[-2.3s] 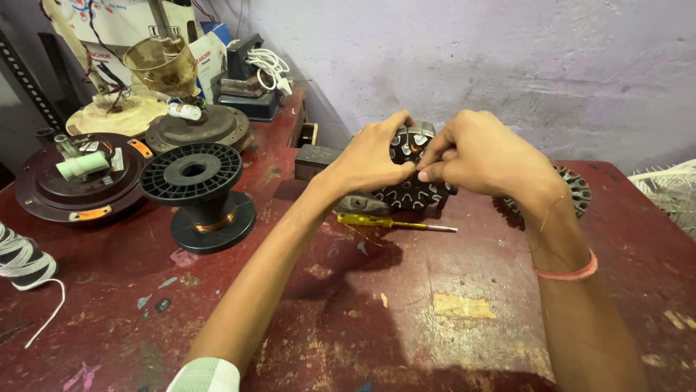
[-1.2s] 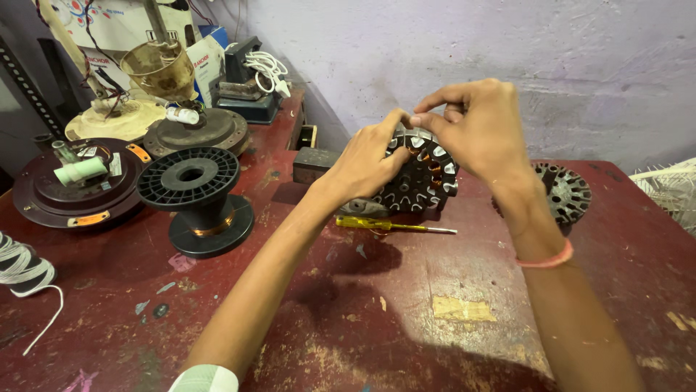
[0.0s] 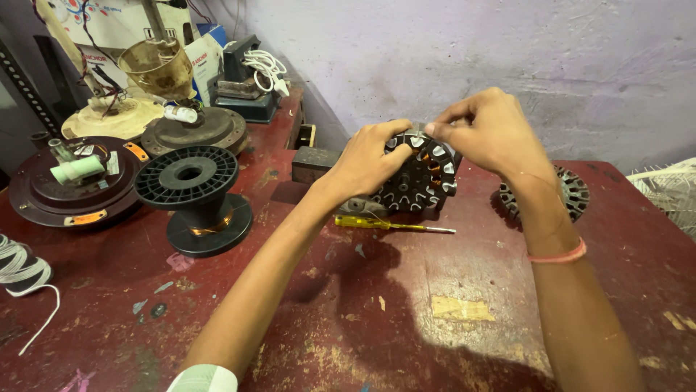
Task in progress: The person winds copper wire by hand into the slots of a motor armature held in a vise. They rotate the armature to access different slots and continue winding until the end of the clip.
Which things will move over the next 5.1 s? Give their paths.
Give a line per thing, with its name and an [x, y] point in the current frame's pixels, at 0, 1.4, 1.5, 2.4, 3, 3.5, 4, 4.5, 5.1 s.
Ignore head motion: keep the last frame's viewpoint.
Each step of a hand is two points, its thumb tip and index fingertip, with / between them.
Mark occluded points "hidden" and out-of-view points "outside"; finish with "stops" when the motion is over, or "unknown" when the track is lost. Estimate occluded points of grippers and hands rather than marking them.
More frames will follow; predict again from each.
thin copper wire: [424, 131] [447, 125] [452, 131] [419, 194] [397, 218] [398, 195] [433, 178] [444, 148] [489, 103]
left hand: [407, 144]/[408, 136] [404, 144]/[395, 145] [403, 145]/[396, 146] [400, 149]/[399, 138] [402, 151]/[402, 140] [421, 138]/[427, 139] [413, 142]/[390, 156] [444, 119]/[455, 107] [418, 108]/[380, 132]
right hand: [434, 131]/[441, 126] [458, 123]/[461, 116] [464, 125]/[467, 117] [428, 196]/[426, 191] [409, 225]/[401, 224] [390, 223]/[383, 224] [506, 158]/[503, 154] [470, 149]/[465, 148] [564, 97]/[559, 96]

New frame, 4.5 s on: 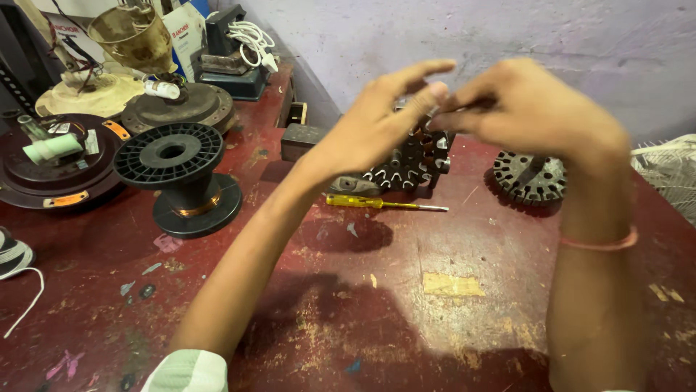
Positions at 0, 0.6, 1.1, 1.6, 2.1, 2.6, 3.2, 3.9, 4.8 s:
thin copper wire: [435, 120] [482, 70] [464, 100] [476, 52] [474, 91] [459, 35] [354, 48] [317, 65] [432, 173]
left hand: [434, 86]/[447, 74] [407, 75]/[368, 102] [455, 98]/[462, 59] [370, 20]/[375, 69] [459, 98]/[459, 49] [340, 15]/[332, 57] [346, 58]/[329, 68] outside/[259, 20] [428, 178]/[389, 190]
right hand: [461, 121]/[457, 120] [560, 64]/[555, 64] [464, 108]/[458, 112] [585, 50]/[578, 57] [488, 81]/[485, 75] [575, 41]/[571, 44] [595, 42]/[592, 50] [478, 16]/[460, 10] [541, 110]/[528, 104]

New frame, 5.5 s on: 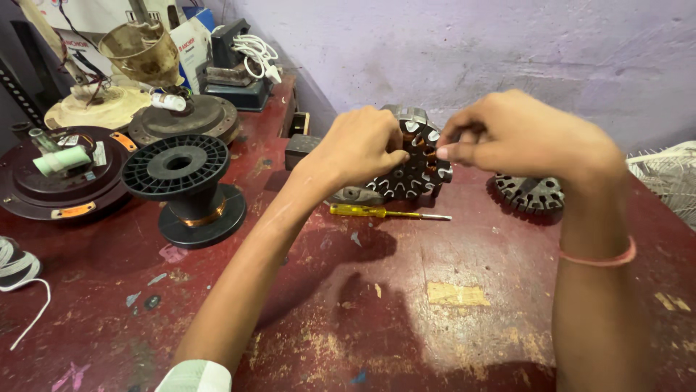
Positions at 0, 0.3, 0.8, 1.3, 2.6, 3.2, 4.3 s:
thin copper wire: [424, 152] [411, 158] [398, 140] [413, 144] [420, 139] [404, 128] [405, 119]
left hand: [406, 157]/[393, 151] [398, 164]/[390, 162] [393, 129]/[418, 118] [411, 147]/[414, 152] [412, 142]/[408, 136] [404, 146]/[397, 159] [398, 125]/[384, 149]
right hand: [449, 152]/[449, 144] [426, 151]/[409, 132] [437, 151]/[406, 160] [457, 80]/[447, 112] [436, 135]/[434, 125] [407, 111]/[406, 102] [419, 114]/[417, 112]

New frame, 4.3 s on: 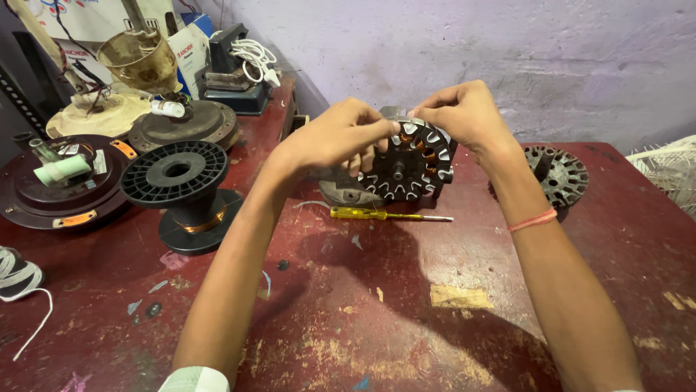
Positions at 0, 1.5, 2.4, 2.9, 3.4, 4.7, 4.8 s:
thin copper wire: [405, 120] [442, 96] [429, 100] [447, 120] [425, 147] [441, 102] [453, 95]
left hand: [398, 126]/[384, 150] [408, 135]/[410, 122] [408, 135]/[409, 120] [409, 134]/[410, 118] [407, 135]/[410, 118] [397, 132]/[390, 126] [398, 133]/[390, 126]
right hand: [419, 114]/[417, 112] [449, 72]/[449, 78] [440, 99]/[438, 92] [460, 114]/[463, 102] [439, 142]/[438, 137] [465, 84]/[445, 84] [464, 80]/[451, 78]

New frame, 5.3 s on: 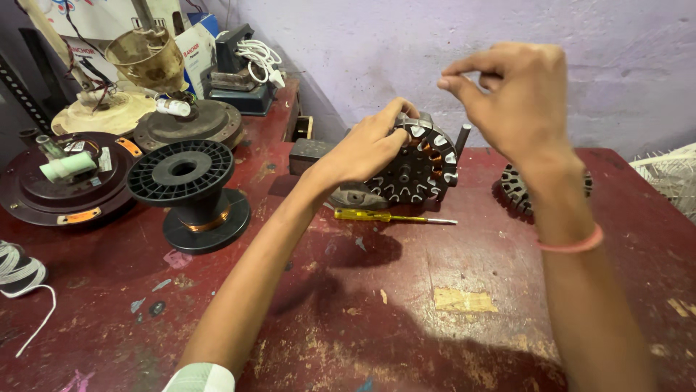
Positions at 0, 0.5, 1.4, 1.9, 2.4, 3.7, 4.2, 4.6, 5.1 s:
thin copper wire: [439, 87] [422, 107] [461, 101] [440, 139] [435, 155] [405, 108] [419, 112] [429, 118] [431, 132]
left hand: [402, 131]/[410, 117] [401, 133]/[407, 110] [406, 140]/[405, 127] [407, 146]/[403, 123] [412, 158]/[408, 125] [406, 140]/[400, 104] [412, 142]/[416, 120] [412, 143]/[408, 126] [412, 144]/[408, 130]
right hand: [445, 79]/[450, 74] [427, 100]/[435, 93] [465, 97]/[476, 88] [451, 132]/[446, 126] [441, 151]/[453, 151] [413, 106]/[416, 103] [423, 110]/[432, 106] [436, 118]/[444, 108] [444, 125]/[445, 113]

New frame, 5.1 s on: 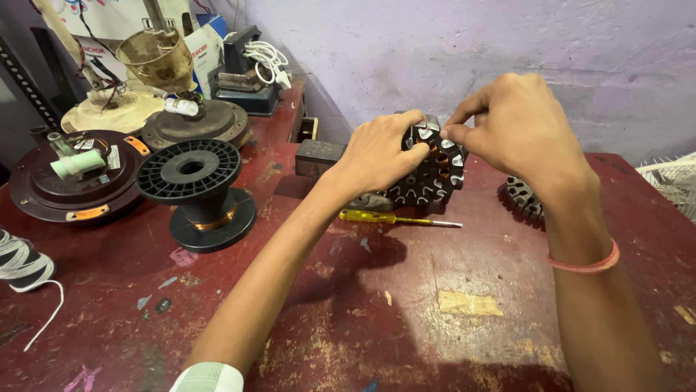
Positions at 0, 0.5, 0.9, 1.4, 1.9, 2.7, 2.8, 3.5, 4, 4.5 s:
thin copper wire: [442, 134] [440, 140] [420, 181] [410, 185] [413, 182] [415, 183] [411, 185] [402, 149] [413, 118] [416, 114]
left hand: [422, 145]/[418, 131] [423, 143]/[420, 127] [418, 145]/[408, 131] [410, 149]/[415, 122] [410, 148]/[411, 126] [409, 163]/[421, 120] [418, 167]/[414, 129] [417, 133]/[419, 122] [415, 143]/[422, 115] [416, 142]/[410, 118]
right hand: [454, 126]/[455, 115] [453, 134]/[454, 123] [424, 182]/[428, 172] [414, 187]/[414, 182] [424, 181]/[424, 185] [423, 188]/[445, 187] [419, 188]/[436, 190] [409, 149]/[414, 155] [419, 114]/[426, 110] [421, 109]/[427, 104]

